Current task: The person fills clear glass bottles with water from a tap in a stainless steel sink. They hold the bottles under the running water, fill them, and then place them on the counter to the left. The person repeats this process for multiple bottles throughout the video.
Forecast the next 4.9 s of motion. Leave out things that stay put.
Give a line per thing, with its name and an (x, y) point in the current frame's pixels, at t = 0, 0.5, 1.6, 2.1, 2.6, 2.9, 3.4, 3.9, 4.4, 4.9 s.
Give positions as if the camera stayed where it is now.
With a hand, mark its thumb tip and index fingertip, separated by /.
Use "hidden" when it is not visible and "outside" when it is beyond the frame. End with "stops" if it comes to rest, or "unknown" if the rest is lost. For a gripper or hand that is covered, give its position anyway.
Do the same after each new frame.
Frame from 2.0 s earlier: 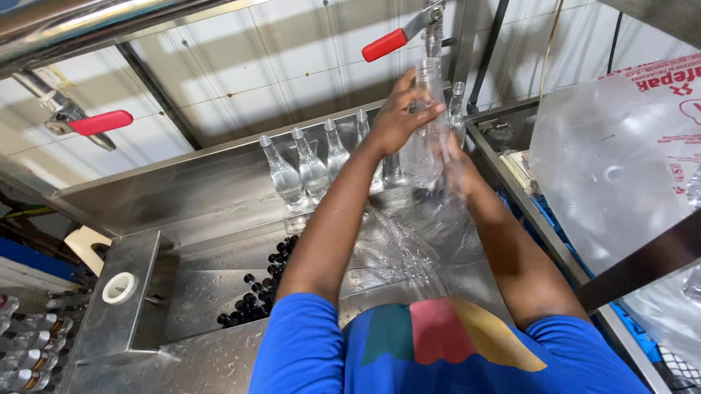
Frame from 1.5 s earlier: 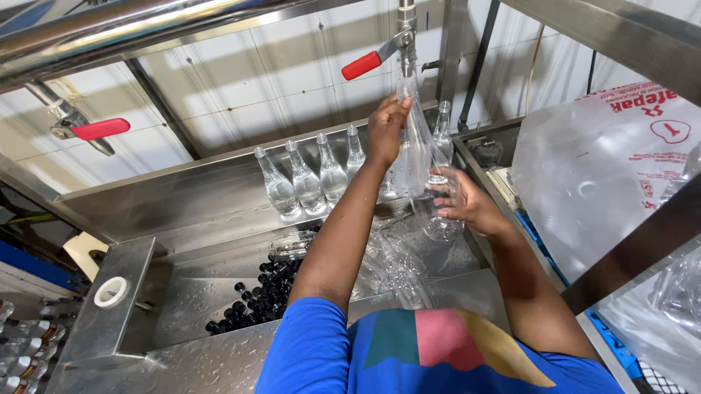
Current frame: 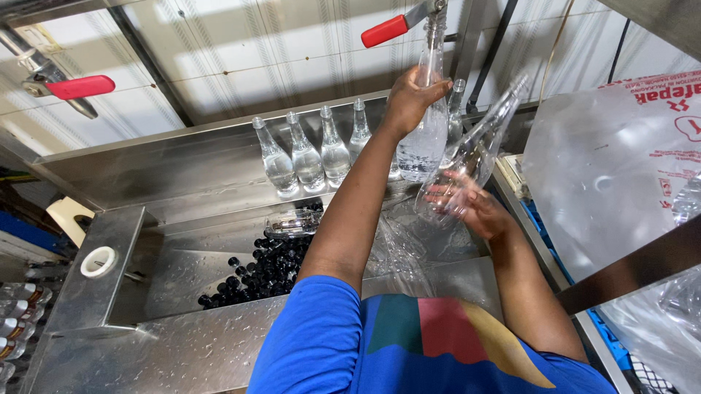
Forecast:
clear bottle: (424, 120) (425, 126) (424, 120) (422, 120) (422, 121) (426, 121) (396, 137) (396, 123) (342, 153) (259, 174)
clear bottle: (469, 159) (480, 153) (457, 151) (458, 151) (458, 152) (485, 122) (451, 110) (463, 112) (436, 108) (445, 132)
left hand: (453, 82)/(435, 72) (452, 84)/(433, 71) (451, 84)/(413, 66) (448, 85)/(434, 84) (447, 88)/(433, 87) (450, 89)/(436, 87) (420, 118)/(403, 111) (422, 108)/(401, 105) (365, 131)/(343, 117) (268, 155)/(255, 151)
right hand: (467, 193)/(442, 172) (487, 175)/(453, 166) (440, 200)/(476, 145) (435, 203)/(474, 150) (434, 206)/(475, 151) (459, 173)/(510, 124) (442, 155)/(479, 106) (451, 160)/(488, 113) (420, 148)/(459, 105) (426, 159)/(459, 122)

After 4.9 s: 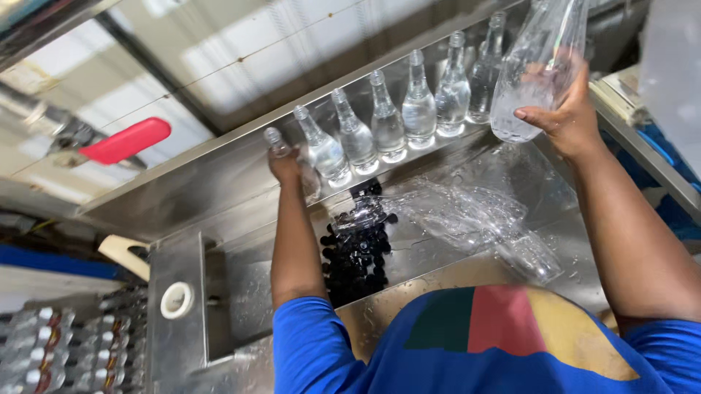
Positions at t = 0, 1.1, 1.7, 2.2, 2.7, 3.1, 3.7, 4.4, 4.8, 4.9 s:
clear bottle: (537, 68) (516, 50) (522, 77) (512, 66) (502, 59) (503, 59) (480, 68) (508, 48) (520, 55) (518, 58)
clear bottle: (370, 213) (395, 107) (587, 110) (631, 55) (599, 56) (599, 55) (633, 33) (634, 42) (628, 39) (621, 39)
left hand: (297, 144)/(281, 144) (406, 100)/(396, 97) (555, 7)/(540, 9) outside outside outside (501, 44)/(468, 41) outside outside/(526, 4) (560, 7)/(522, 8)
right hand: (513, 110)/(554, 49) (490, 111)/(527, 57) (612, 123)/(558, 64) (576, 117)/(605, 43) (548, 122)/(596, 46) (548, 125)/(601, 43) (562, 116)/(635, 26) (559, 115)/(634, 29) (556, 109)/(629, 19) (554, 108)/(625, 18)

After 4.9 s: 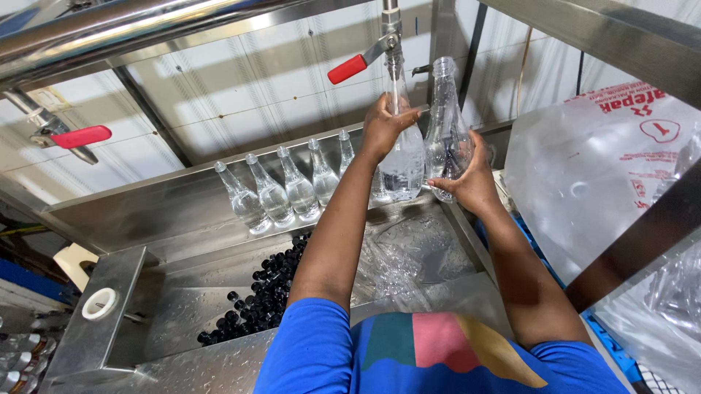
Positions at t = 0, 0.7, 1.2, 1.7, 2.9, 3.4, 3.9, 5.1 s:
clear bottle: (401, 142) (400, 142) (401, 143) (398, 141) (379, 143) (330, 188) (219, 223) (216, 210)
clear bottle: (447, 138) (446, 134) (446, 131) (445, 124) (441, 128) (410, 131) (420, 157) (406, 153)
left hand: (421, 114)/(405, 111) (421, 113)/(405, 109) (420, 114)/(403, 110) (413, 109)/(396, 109) (401, 129)/(383, 116) (345, 170)/(320, 154) (214, 208)/(207, 208) (429, 110)/(412, 88)
right hand: (427, 181)/(472, 129) (427, 179)/(470, 127) (430, 177)/(470, 127) (437, 171)/(471, 125) (435, 174)/(466, 125) (399, 175)/(433, 127) (412, 188)/(432, 144) (399, 239)/(418, 197)

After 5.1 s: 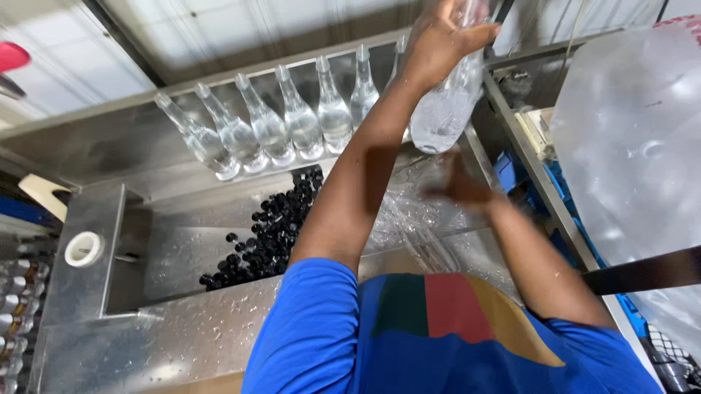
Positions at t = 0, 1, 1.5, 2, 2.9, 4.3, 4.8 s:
clear bottle: (449, 88) (448, 72) stops
clear bottle: (422, 241) (527, 83) (522, 74) (521, 80) (523, 77) stops
left hand: (497, 28)/outside (488, 27)/(470, 21) (486, 27)/(467, 21) (486, 19)/(470, 13) (490, 23)/(471, 17) (487, 22)/outside (487, 21)/(462, 2)
right hand: (421, 190)/(445, 140) (484, 144)/(537, 81) (481, 138)/(532, 86) (486, 142)/(525, 81) (480, 142)/(531, 76) (476, 137)/(540, 69) (481, 134)/(539, 71)

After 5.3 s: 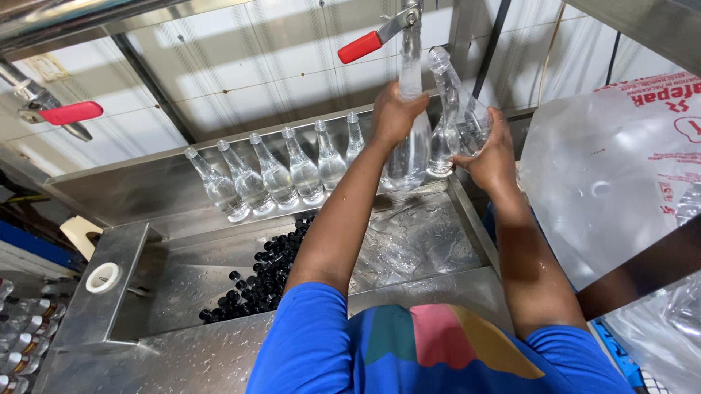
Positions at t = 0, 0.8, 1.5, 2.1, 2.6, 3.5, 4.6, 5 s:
clear bottle: (409, 131) (376, 128) (343, 146) (193, 200) (197, 191) stops
clear bottle: (462, 109) (438, 114) (428, 118) (447, 151) (458, 153) (427, 135) (419, 130) (420, 130)
clear bottle: (394, 250) (394, 250) (394, 250) (394, 250) (394, 250) (394, 250) (468, 120) (473, 127)
left hand: (427, 94)/(417, 92) (392, 110)/(377, 108) (355, 132)/(340, 119) (197, 176)/(180, 182) (211, 171)/(163, 178) (451, 90)/(439, 84) (446, 93)/(409, 73) (448, 92)/(413, 70)
right hand: (450, 159)/(491, 108) (429, 161)/(461, 109) (413, 157)/(446, 106) (440, 173)/(461, 133) (445, 179)/(470, 137) (395, 255)/(412, 216) (466, 160)/(494, 123) (457, 173)/(501, 118)

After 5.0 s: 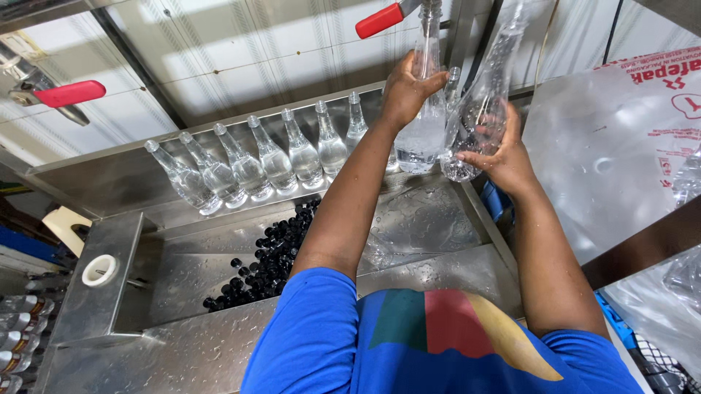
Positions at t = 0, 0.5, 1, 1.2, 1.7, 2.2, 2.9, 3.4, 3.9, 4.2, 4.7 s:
clear bottle: (421, 112) (421, 111) (419, 111) (420, 111) (420, 112) (420, 113) (422, 112) (421, 110) (376, 119) (381, 108) (385, 107)
clear bottle: (480, 107) (480, 108) (479, 108) (479, 110) (482, 107) (485, 105) (481, 98) (479, 92) (453, 86) (457, 91) (453, 93)
left hand: (451, 72)/(412, 49) (449, 72)/(417, 53) (448, 72)/(411, 50) (447, 72)/(411, 52) (447, 72)/(408, 52) (448, 73)/(407, 53) (448, 75)/(417, 57) (450, 75)/(433, 69) (401, 106)/(380, 90) (404, 97)/(384, 91) (396, 96)/(384, 82)
right hand: (458, 154)/(502, 98) (456, 155)/(497, 101) (454, 155)/(496, 101) (454, 156)/(495, 101) (455, 155)/(498, 100) (454, 151)/(502, 95) (451, 149)/(496, 92) (454, 144)/(491, 88) (430, 139)/(464, 81) (437, 141)/(470, 85) (442, 148)/(477, 91)

